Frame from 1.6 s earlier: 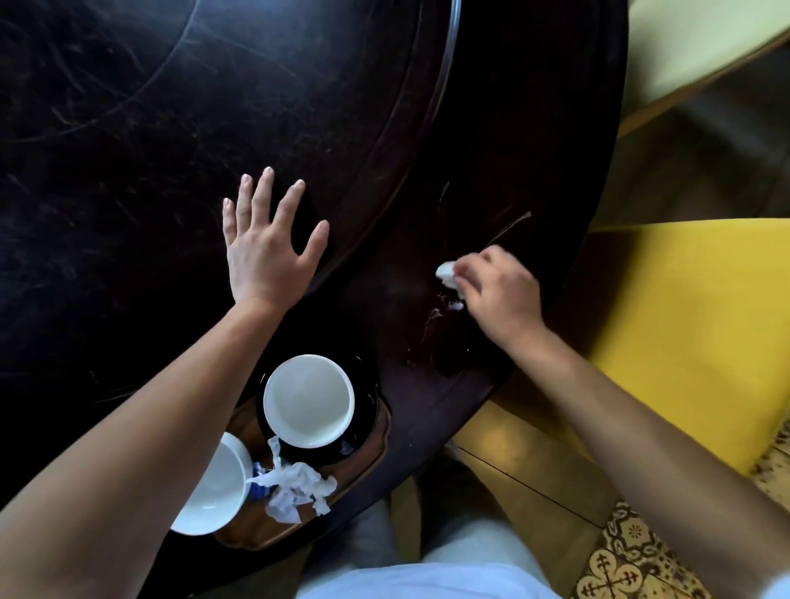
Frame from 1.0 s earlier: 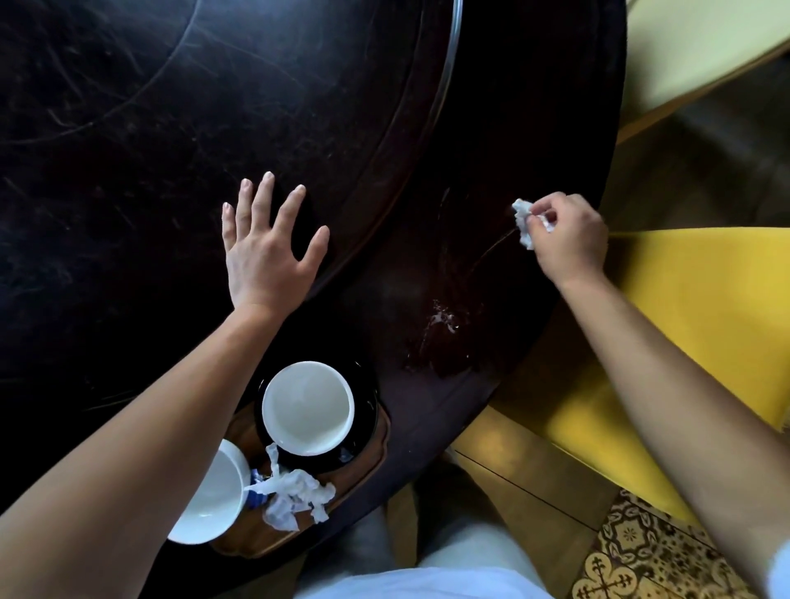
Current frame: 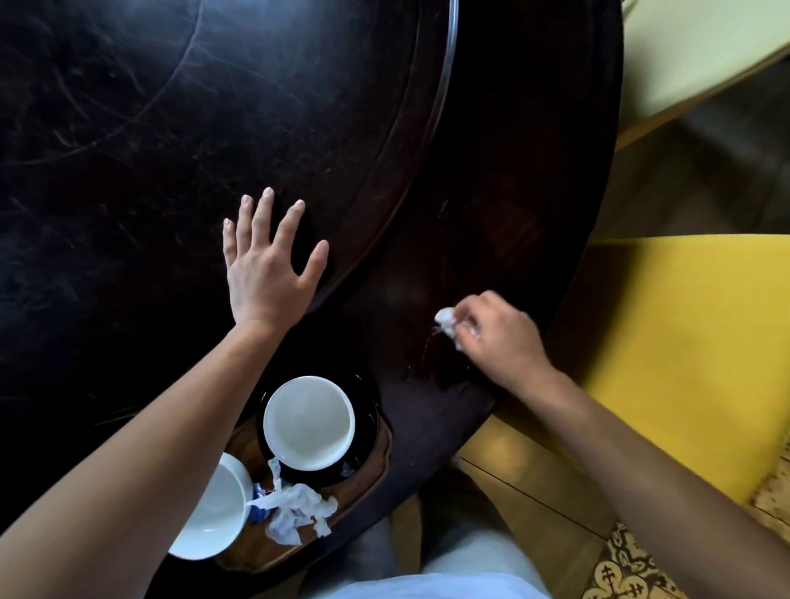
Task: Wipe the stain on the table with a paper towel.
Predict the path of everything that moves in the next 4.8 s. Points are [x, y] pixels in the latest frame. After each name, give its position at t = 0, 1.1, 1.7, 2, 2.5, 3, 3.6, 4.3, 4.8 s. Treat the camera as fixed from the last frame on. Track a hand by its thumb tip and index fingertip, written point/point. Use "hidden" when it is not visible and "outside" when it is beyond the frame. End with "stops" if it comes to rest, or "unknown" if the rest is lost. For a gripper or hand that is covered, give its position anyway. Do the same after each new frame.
crumpled white paper towel: [449, 324] [446, 313] [489, 227] [499, 229] [547, 218] [448, 303] [429, 241] [415, 360] [460, 313]
right hand: [460, 329]/[459, 322] [456, 321]/[453, 304] [503, 239]/[505, 225] [502, 235]/[517, 237] [544, 224]/[549, 210] [461, 310]/[456, 297] [439, 244]/[427, 230] [435, 363]/[419, 358] [478, 321]/[462, 295]

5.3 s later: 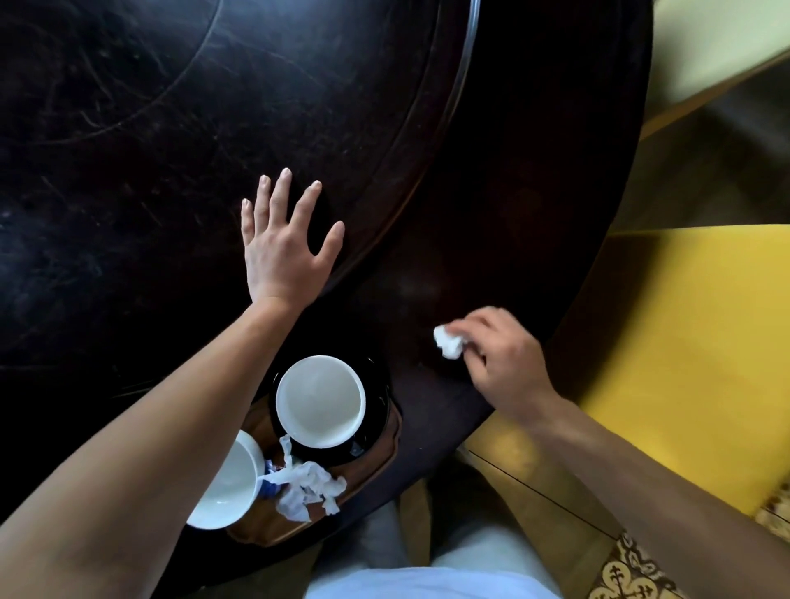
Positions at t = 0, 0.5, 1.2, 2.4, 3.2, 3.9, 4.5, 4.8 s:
crumpled white paper towel: [448, 341] [430, 356] [489, 360] [427, 345] [274, 519] [265, 522] [270, 527] [270, 527]
left hand: [335, 223]/[308, 183] [335, 222]/[309, 182] [334, 222]/[308, 183] [200, 276]/[186, 247] [114, 374]/[72, 338] [120, 374]/[79, 337] [68, 476]/[39, 443] [179, 526]/[145, 496]
right hand: [472, 345]/[454, 330] [455, 358]/[427, 348] [505, 372]/[494, 352] [431, 352]/[435, 342] [280, 537]/[282, 519] [277, 531]/[274, 518] [308, 532]/[314, 499] [376, 460]/[400, 399]

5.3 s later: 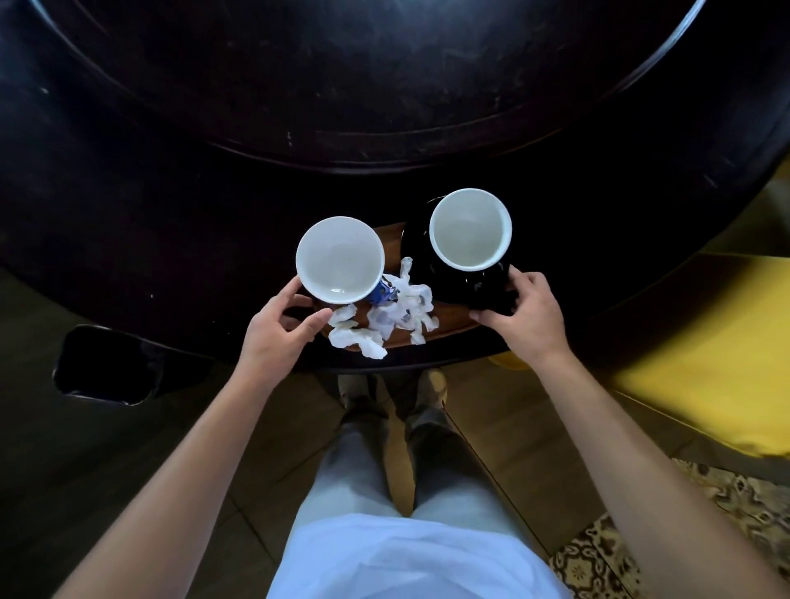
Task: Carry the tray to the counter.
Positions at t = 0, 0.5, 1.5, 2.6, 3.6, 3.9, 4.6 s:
crumpled white paper towel: [355, 336] [355, 336] [351, 335] [347, 324] [313, 242] [266, 201] [49, 181]
wooden tray with bowl, cup and tissues: [410, 284] [408, 286] [406, 284] [407, 270] [431, 170] [428, 120] [355, 87]
left hand: [327, 310]/[298, 271] [313, 317]/[305, 282] [312, 313]/[302, 277] [307, 302]/[303, 259] [245, 194]/[243, 128] [198, 135]/[213, 41] [26, 99]/outside
right hand: [473, 310]/[502, 270] [481, 314]/[495, 268] [492, 309]/[503, 262] [494, 296]/[509, 251] [596, 226]/[621, 142] [649, 193]/[670, 85] [658, 224]/[719, 60]

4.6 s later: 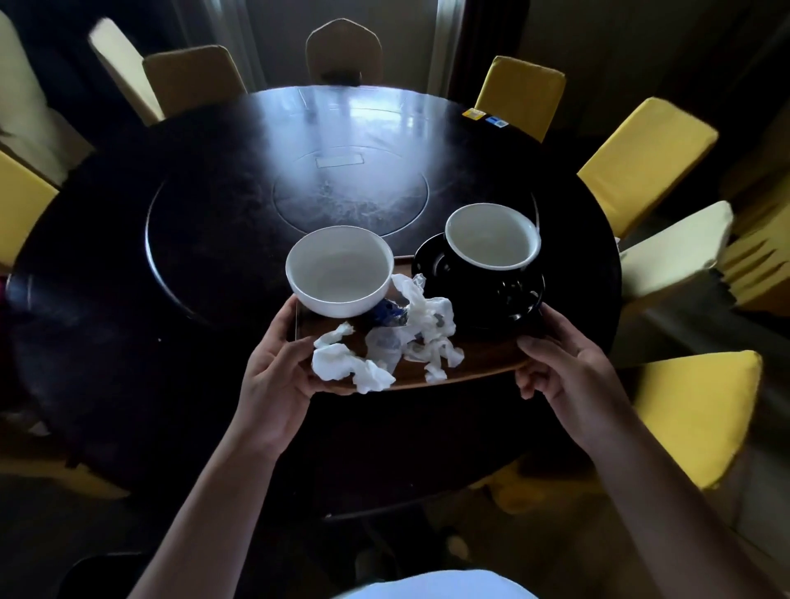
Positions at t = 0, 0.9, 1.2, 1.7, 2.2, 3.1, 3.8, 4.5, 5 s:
crumpled white paper towel: [349, 366] [329, 412] [319, 494] outside hidden hidden hidden hidden hidden
wooden tray with bowl, cup and tissues: [418, 324] [377, 329] [343, 382] outside hidden hidden hidden hidden hidden
left hand: [315, 345]/[320, 297] [281, 400]/[250, 346] [261, 508]/[210, 455] outside unknown
right hand: [519, 347]/[522, 301] [471, 324]/[455, 268] [435, 344]/[401, 290] [335, 531]/[261, 461] outside unknown

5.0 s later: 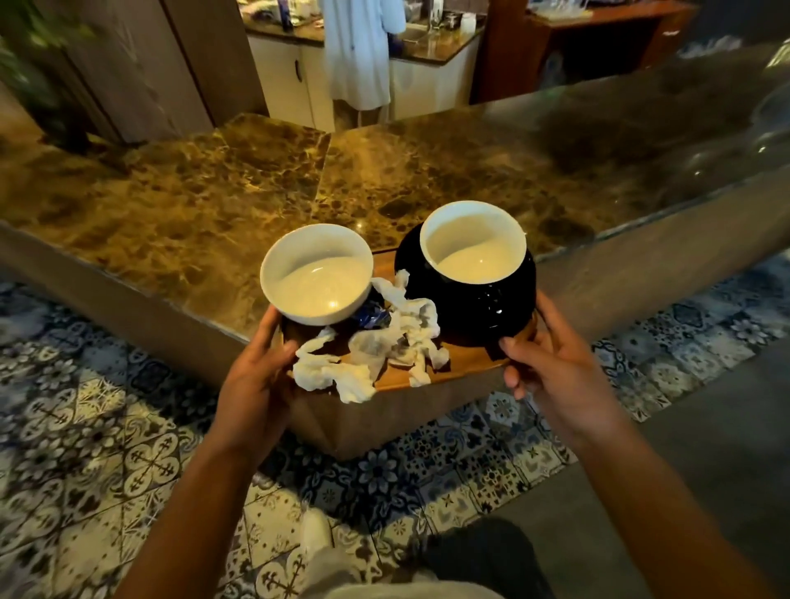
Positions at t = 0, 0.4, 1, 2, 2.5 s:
crumpled white paper towel: [331, 374] [280, 283] [303, 241] [308, 235] [304, 233]
wooden tray with bowl, cup and tissues: [405, 320] [340, 247] [346, 210] stops
left hand: [297, 343]/[286, 299] [248, 252]/[249, 228] [279, 218]/[275, 201] [288, 222]/[284, 206] [281, 222]/[278, 202]
right hand: [501, 342]/[515, 283] [417, 264]/[441, 225] [400, 223]/[417, 196] [394, 220]/[412, 201] [390, 219]/[398, 199]

